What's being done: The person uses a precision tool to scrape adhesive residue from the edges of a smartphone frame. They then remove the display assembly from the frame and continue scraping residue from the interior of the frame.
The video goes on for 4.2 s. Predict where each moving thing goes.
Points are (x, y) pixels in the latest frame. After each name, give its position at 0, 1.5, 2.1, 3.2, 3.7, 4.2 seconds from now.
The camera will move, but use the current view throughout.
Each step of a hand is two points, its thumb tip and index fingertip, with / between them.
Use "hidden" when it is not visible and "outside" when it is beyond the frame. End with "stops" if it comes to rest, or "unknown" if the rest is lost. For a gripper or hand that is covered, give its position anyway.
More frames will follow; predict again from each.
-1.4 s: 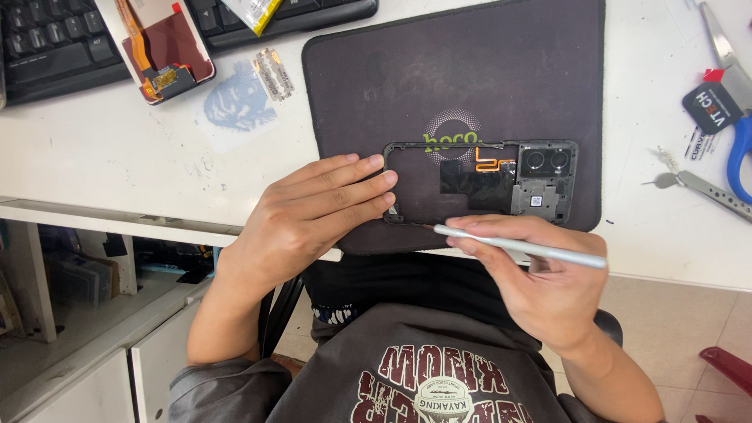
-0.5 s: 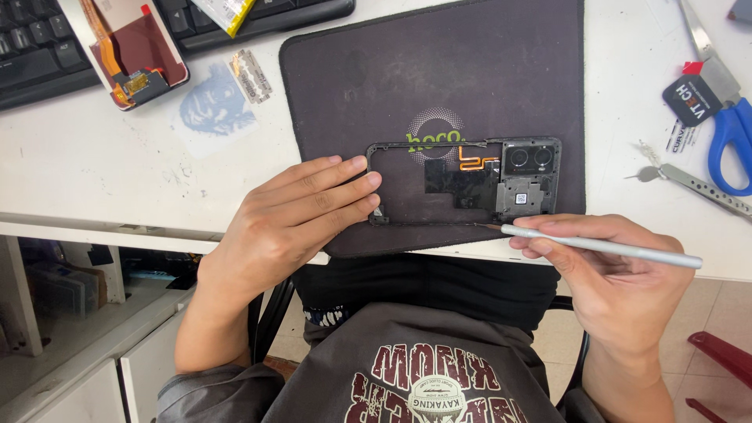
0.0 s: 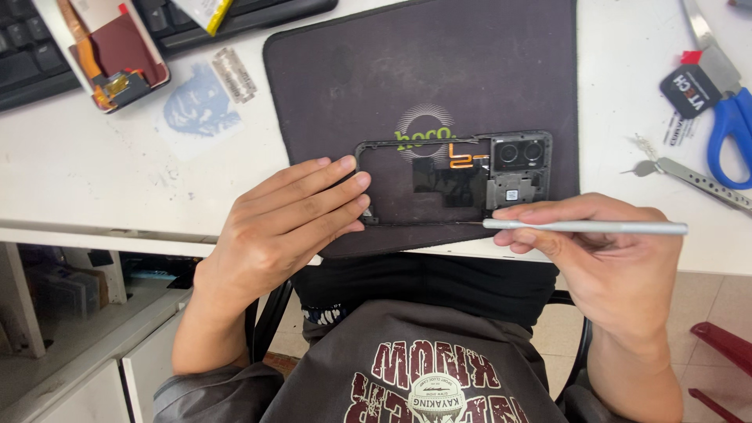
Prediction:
silver precision knife: (576, 226) (542, 254) (536, 256) (593, 253) (590, 254) (588, 248)
right hand: (531, 225)/(532, 213) (500, 243)/(503, 229) (488, 247)/(497, 230) (539, 239)/(548, 225) stops

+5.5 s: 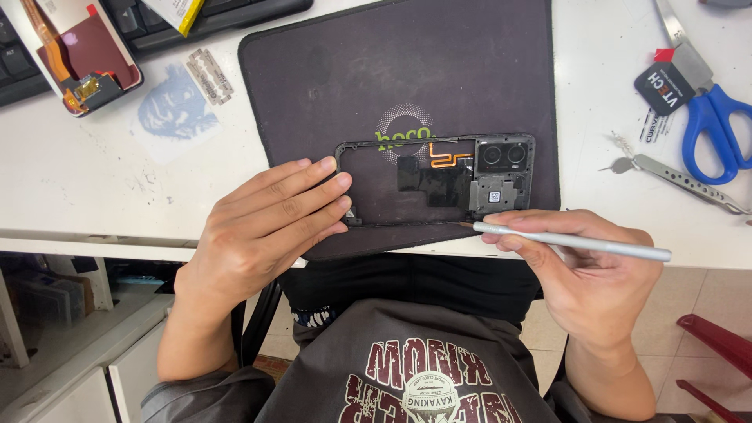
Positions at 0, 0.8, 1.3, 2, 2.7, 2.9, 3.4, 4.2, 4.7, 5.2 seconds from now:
silver precision knife: (563, 240) (576, 239) (578, 236) (573, 236) (569, 236) (575, 240) (570, 234) (581, 261) (574, 251) (575, 247)
left hand: (342, 228)/(345, 200) (343, 228)/(345, 201) (343, 228)/(345, 203) (343, 228)/(345, 200) (342, 229)/(345, 201) (341, 230)/(344, 202) (339, 228)/(344, 201) (347, 230)/(345, 198) (412, 242)/(421, 220) (439, 232)/(439, 219)
right hand: (518, 232)/(521, 218) (523, 227)/(531, 218) (525, 227)/(531, 216) (523, 226)/(529, 216) (522, 225)/(528, 214) (523, 226)/(529, 217) (522, 227)/(526, 217) (531, 241)/(541, 233) (528, 230)/(535, 234) (527, 227)/(536, 228)

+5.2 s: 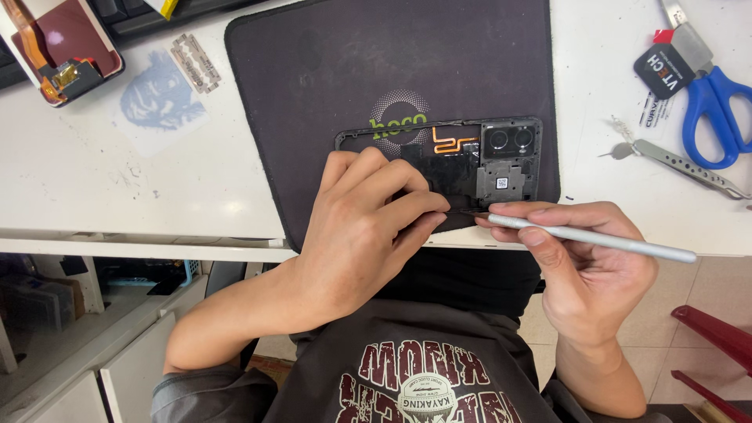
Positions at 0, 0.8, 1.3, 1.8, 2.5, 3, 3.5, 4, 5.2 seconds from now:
silver precision knife: (583, 236) (579, 229) (570, 231) (586, 229) (613, 219) (598, 229) (598, 225) (591, 223) (692, 234)
black smartphone frame: (439, 169) (437, 165) (438, 165) (441, 165) (436, 166) (435, 167) (433, 168) (433, 166) (419, 191)
left hand: (440, 221)/(441, 208) (441, 215)/(441, 208) (442, 216)/(443, 206) (442, 216)/(445, 205) (446, 212)/(446, 204) (446, 216)/(443, 207) (444, 218)/(441, 210) (446, 214)/(442, 208) (447, 243)/(450, 220)
right hand: (533, 216)/(541, 218) (528, 214)/(533, 210) (521, 218)/(527, 211) (538, 217)/(538, 210) (560, 211)/(563, 202) (543, 212)/(547, 205) (548, 211)/(551, 204) (543, 213)/(545, 206) (630, 211)/(643, 213)

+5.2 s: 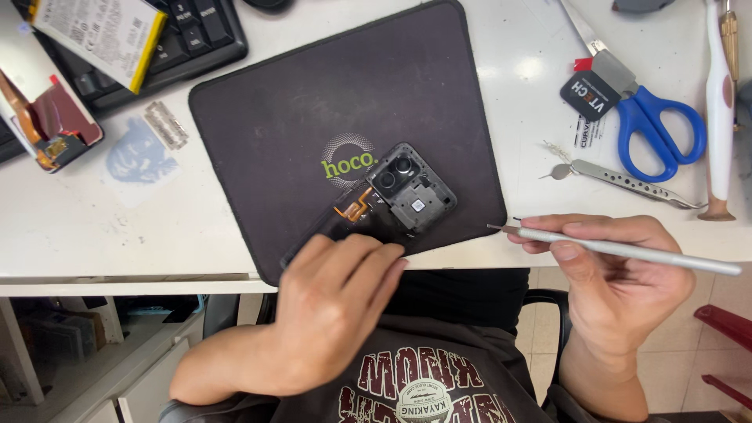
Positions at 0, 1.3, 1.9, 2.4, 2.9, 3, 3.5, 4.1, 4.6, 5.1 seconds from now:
silver precision knife: (618, 249) (499, 211) (488, 194) (492, 175) (492, 191) (495, 192) (494, 147) (542, 221) (519, 229) (514, 125)
black smartphone frame: (370, 223) (433, 263) (428, 254) (432, 250) (428, 248) (428, 249) (427, 251) (409, 277) (397, 258) (394, 259)
left hand: (401, 269)/(399, 248) (375, 279)/(352, 234) (374, 278)/(359, 229) (371, 278)/(364, 233) (371, 276)/(364, 231) (372, 277)/(365, 232) (403, 296)/(409, 247) (359, 296)/(366, 262) (344, 341)/(340, 193) (368, 304)/(352, 200)
right hand: (563, 230)/(577, 231) (449, 217)/(451, 206) (436, 199)/(426, 188) (440, 187)/(429, 178) (445, 206)/(432, 194) (448, 204)/(435, 192) (453, 172)/(445, 163) (495, 228)/(491, 218) (487, 241)/(478, 236) (468, 148)/(467, 148)

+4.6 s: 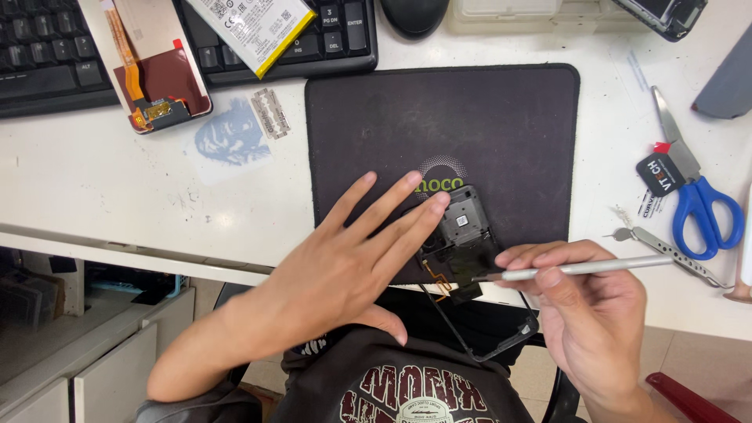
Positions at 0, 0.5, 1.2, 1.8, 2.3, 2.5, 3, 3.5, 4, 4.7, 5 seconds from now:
silver precision knife: (578, 268) (600, 182) (511, 331) (523, 316) (518, 319) (520, 319) (499, 320) (649, 185) (576, 198) (546, 252) (539, 253)
black smartphone frame: (472, 274) (470, 274) (469, 281) (469, 281) (463, 263) (466, 260) (463, 258) stops
left hand: (402, 342)/(431, 207) (432, 311)/(442, 215) (413, 308)/(435, 216) (415, 305)/(428, 219) (412, 304)/(436, 189) (416, 306)/(440, 192) (429, 289)/(428, 206) (432, 296)/(419, 220) (427, 289)/(420, 218) (426, 275)/(421, 217) (425, 274)/(423, 219)
right hand: (547, 273)/(536, 267) (552, 191)/(549, 191) (462, 347)/(537, 278) (467, 345)/(532, 272) (451, 335)/(535, 272) (457, 333)/(542, 269) (438, 345)/(522, 272) (644, 170)/(544, 181) (513, 193)/(508, 179) (511, 223)/(515, 203) (503, 226)/(507, 207)

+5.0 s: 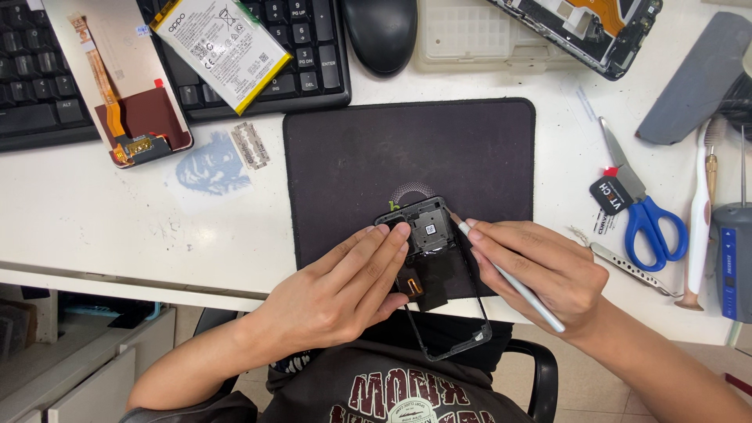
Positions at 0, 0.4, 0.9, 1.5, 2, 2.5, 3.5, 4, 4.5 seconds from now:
silver precision knife: (505, 271) (509, 272) (508, 262) (522, 219) (480, 223) (476, 228) (473, 224) (471, 225) (480, 222)
left hand: (402, 294)/(399, 242) (402, 294)/(398, 243) (402, 292)/(398, 242) (401, 294)/(395, 242) (394, 286)/(395, 238) (381, 284)/(393, 239) (379, 286)/(392, 243) stops
right hand: (472, 246)/(475, 229) (477, 243)/(477, 225) (478, 240)/(473, 226) (484, 223)/(468, 207) (442, 230)/(426, 213) stops

